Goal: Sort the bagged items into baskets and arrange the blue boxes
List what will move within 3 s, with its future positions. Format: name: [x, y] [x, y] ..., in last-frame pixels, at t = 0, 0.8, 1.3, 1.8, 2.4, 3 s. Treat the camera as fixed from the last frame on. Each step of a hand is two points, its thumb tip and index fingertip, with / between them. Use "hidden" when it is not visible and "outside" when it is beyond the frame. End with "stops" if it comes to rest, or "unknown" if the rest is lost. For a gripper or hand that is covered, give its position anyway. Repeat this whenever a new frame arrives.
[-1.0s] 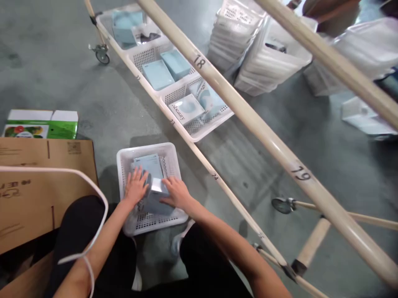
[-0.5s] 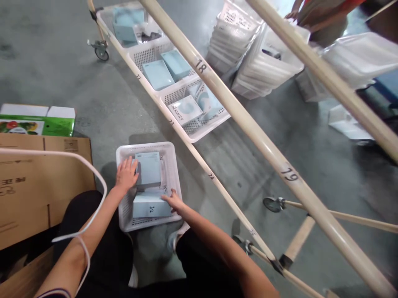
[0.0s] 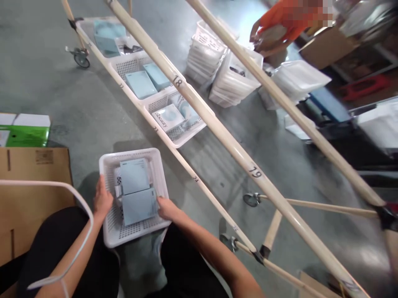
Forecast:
white perforated plastic basket: [176, 116] [198, 125] [140, 210] [140, 201] [138, 201] [134, 202]
large blue and white Sbeauty box: [188, 109] [218, 106] [140, 185] [130, 175] [169, 177] [181, 183]
small white Sbeauty box: [167, 118] [186, 131] [138, 222] [141, 211] [138, 210] [136, 199]
left hand: [109, 190]/[101, 175] [122, 176]/[123, 168] [135, 195]/[141, 173] [135, 167]/[135, 160] [129, 155]/[130, 156] [148, 220]/[157, 200]

